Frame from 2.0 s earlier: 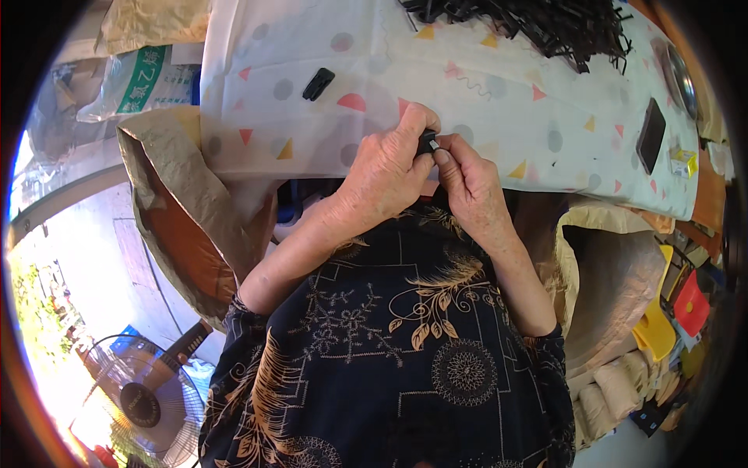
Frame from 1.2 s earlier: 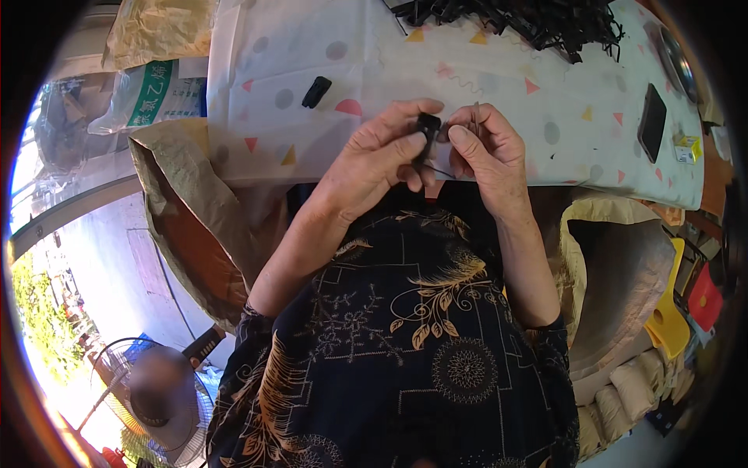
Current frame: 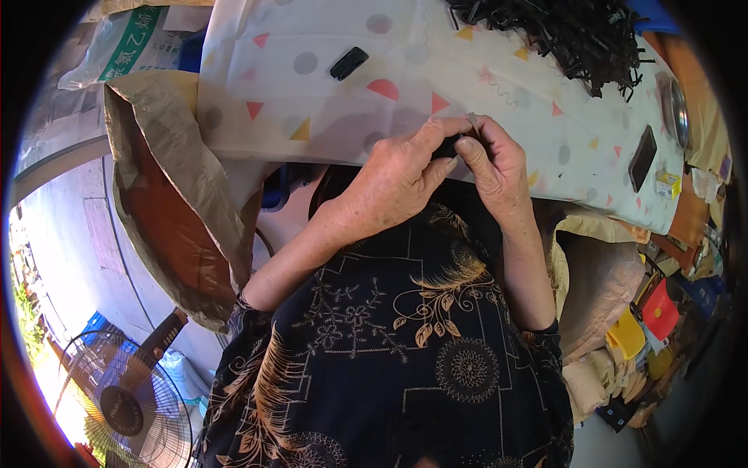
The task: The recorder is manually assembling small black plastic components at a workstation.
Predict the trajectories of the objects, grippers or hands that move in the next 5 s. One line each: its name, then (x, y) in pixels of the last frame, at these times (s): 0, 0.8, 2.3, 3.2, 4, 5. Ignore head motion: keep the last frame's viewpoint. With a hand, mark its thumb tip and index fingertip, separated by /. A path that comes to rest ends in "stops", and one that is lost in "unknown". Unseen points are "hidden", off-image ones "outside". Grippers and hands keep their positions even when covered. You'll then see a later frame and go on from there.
black plastic clip: (448, 146) (448, 133) (310, 55) stops
black plastic clip: hidden hidden (506, 131) (435, 121) (474, 108) (453, 136)
small metal blade: (473, 126) (462, 139) hidden (450, 133) (497, 131) (471, 128)
left hand: (447, 157)/(465, 124) (453, 145)/(463, 112) (504, 125)/(500, 101) (439, 139)/(442, 104) (478, 124)/(480, 95) (450, 146)/(465, 113)
right hand: (457, 138)/(457, 132) (465, 145)/(451, 120) (514, 141)/(518, 117) (452, 138)/(449, 137) (501, 134)/(486, 125) (475, 132)/(458, 115)

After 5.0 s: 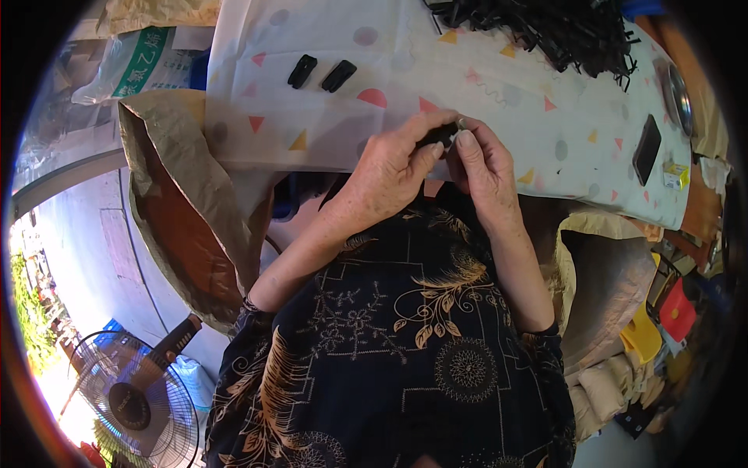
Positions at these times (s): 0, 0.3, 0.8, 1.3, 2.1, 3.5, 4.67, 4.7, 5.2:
black plastic clip: (439, 137) (425, 122) (436, 116) (307, 61) (323, 68) stops
black plastic clip: hidden hidden hidden hidden (472, 115) (432, 110) (435, 123) (430, 120) (402, 113)
small metal blade: (458, 129) (437, 127) (439, 119) (552, 53) hidden (444, 107) (453, 115) (448, 118) (413, 117)
left hand: (437, 147)/(450, 113) (422, 134)/(434, 103) (425, 126)/(443, 99) (294, 66)/(311, 35) (459, 91)/(472, 104) (428, 117)/(442, 86) (437, 141)/(439, 109) (435, 139)/(436, 107) (408, 126)/(401, 101)
right hand: (461, 132)/(446, 117) (441, 126)/(425, 111) (440, 119)/(428, 105) (544, 59)/(556, 48) (486, 122)/(486, 101) (444, 114)/(439, 92) (449, 128)/(442, 132) (449, 127)/(441, 132) (419, 119)/(414, 119)

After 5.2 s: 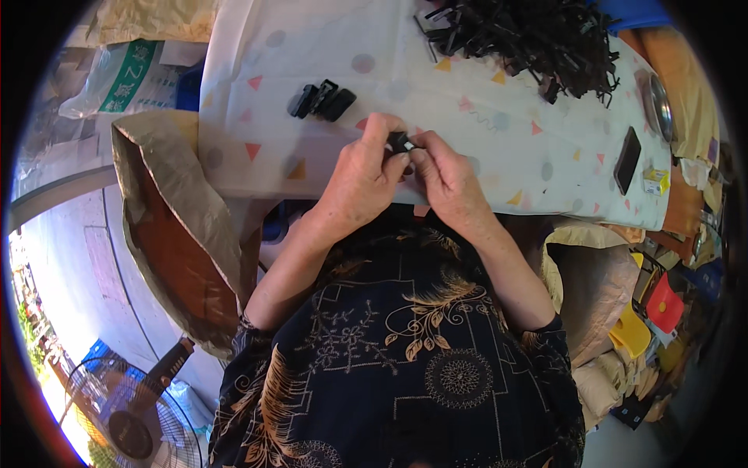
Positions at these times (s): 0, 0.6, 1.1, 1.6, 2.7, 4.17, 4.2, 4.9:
black plastic clip: (399, 143) (322, 88) (344, 82) stops
black plastic clip: hidden (552, 90) (528, 127) (466, 176) (404, 145) (439, 146) (437, 145) (407, 135)
small metal blade: (409, 146) hidden hidden hidden (414, 144) (449, 151) (447, 150) (413, 135)
left hand: (404, 156)/(399, 131) (322, 97)/(324, 77) (448, 125)/(446, 107) (461, 157)/(477, 150) (405, 155)/(400, 131) (432, 160)/(442, 130) (430, 159)/(440, 129) (401, 145)/(415, 119)
right hand: (416, 150)/(410, 148) (537, 95)/(561, 98) (530, 138)/(539, 120) (481, 169)/(474, 150) (417, 151)/(412, 142) (458, 155)/(438, 140) (455, 154)/(435, 139) (418, 139)/(403, 122)

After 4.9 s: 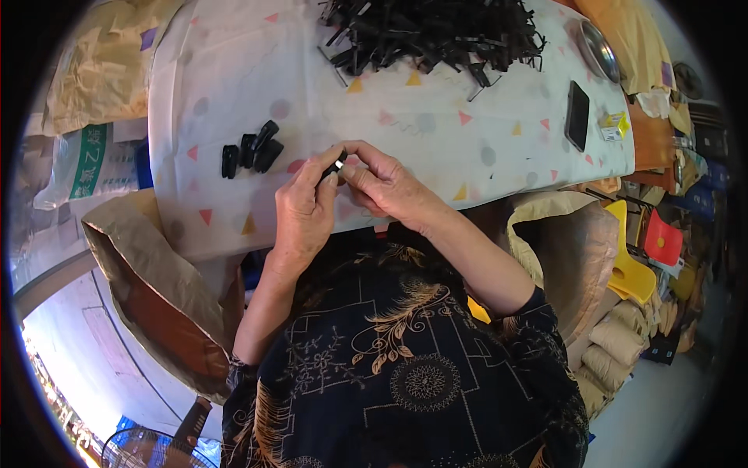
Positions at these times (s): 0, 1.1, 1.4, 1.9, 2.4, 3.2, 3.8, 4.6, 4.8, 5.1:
black plastic clip: (334, 166) (254, 149) stops
black plastic clip: hidden (406, 143) (380, 149) (355, 156) (341, 162) (398, 172) (362, 167) (278, 159) (265, 151) (283, 166)
small metal blade: (339, 165) hidden hidden (358, 161) (349, 156) (420, 152) (373, 170) (474, 72) (489, 59) (494, 93)
left hand: (331, 177)/(336, 150) (405, 158)/(397, 130) (385, 166)/(373, 139) (357, 173)/(349, 143) (338, 170)/(342, 146) (394, 181)/(394, 145) (369, 182)/(363, 155) (281, 165)/(279, 148) (263, 160)/(261, 135) (371, 151)/(369, 118)
right hand: (343, 168)/(328, 155) (414, 169)/(413, 157) (408, 179)/(399, 164) (361, 163)/(353, 150) (350, 160)/(346, 143) (408, 164)/(404, 165) (380, 173)/(375, 180) (459, 85)/(469, 77) (484, 65)/(495, 64) (483, 97)/(486, 102)

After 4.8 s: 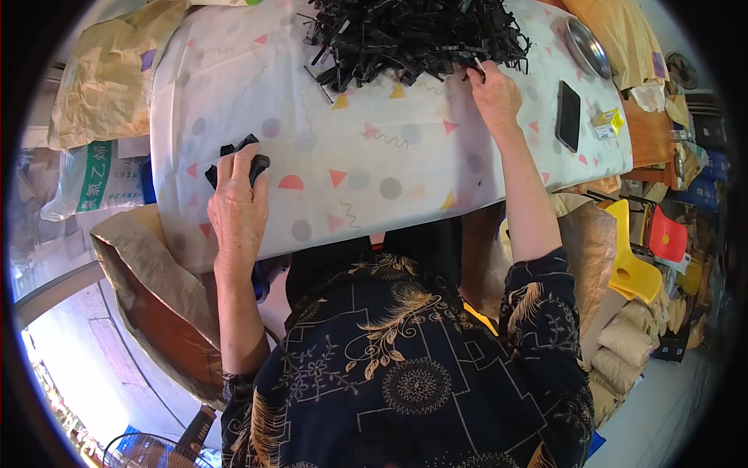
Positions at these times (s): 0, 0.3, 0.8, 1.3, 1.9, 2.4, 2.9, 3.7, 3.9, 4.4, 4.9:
black plastic clip: (259, 165) (277, 179) stops
black plastic clip: hidden hidden hidden (406, 130) (349, 153) (343, 162) (353, 151) (378, 183) (361, 179) (329, 175) (251, 164)
small metal blade: (478, 66) (483, 100) (470, 64) (430, 155) (369, 162) (348, 160) (375, 155) (397, 165) (375, 172) (337, 170) (477, 77)
left hand: (258, 174)/(255, 150) (358, 163)/(354, 132) (407, 194)/(415, 171) (396, 131)/(401, 114) (354, 169)/(347, 138) (344, 175)/(343, 146) (353, 165)/(348, 133) (383, 197)/(386, 166) (366, 196)/(366, 164) (334, 186)/(326, 167) (255, 169)/(250, 155)
right hand: (473, 72)/(484, 71) (472, 104)/(476, 109) (468, 73)/(476, 69) (413, 159)/(414, 157) (370, 165)/(363, 154) (347, 166)/(343, 151) (372, 166)/(371, 146) (383, 182)/(385, 188) (374, 182)/(377, 193) (339, 176)/(338, 177) (474, 85)/(480, 70)

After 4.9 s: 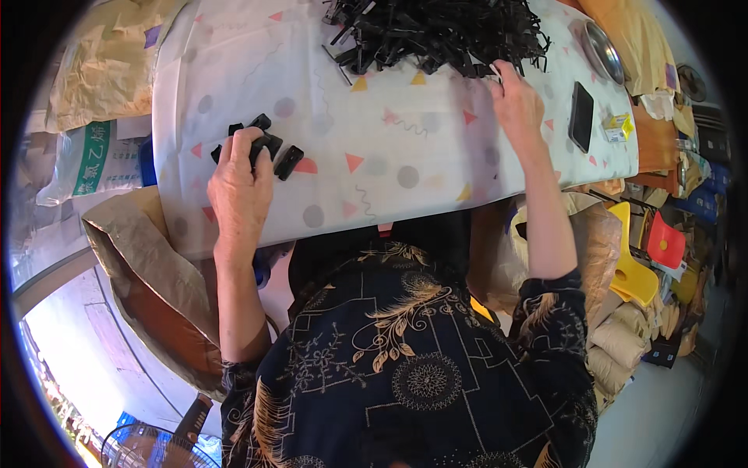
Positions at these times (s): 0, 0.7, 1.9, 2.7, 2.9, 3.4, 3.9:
black plastic clip: hidden (429, 137) (351, 156) (348, 146) (371, 153) (393, 173) (366, 167)
small metal blade: (496, 70) (441, 138) (359, 155) (416, 136) (425, 141) (417, 154) (375, 169)
left hand: (263, 152)/(258, 137) (428, 176)/(419, 119) (354, 167)/(356, 139) (343, 153)/(343, 121) (362, 156)/(367, 128) (395, 188)/(400, 153) (372, 182)/(371, 156)
right hand: (492, 78)/(499, 63) (427, 146)/(426, 156) (360, 157)/(353, 143) (397, 147)/(393, 144) (408, 151)/(402, 144) (404, 168)/(402, 174) (381, 173)/(376, 177)

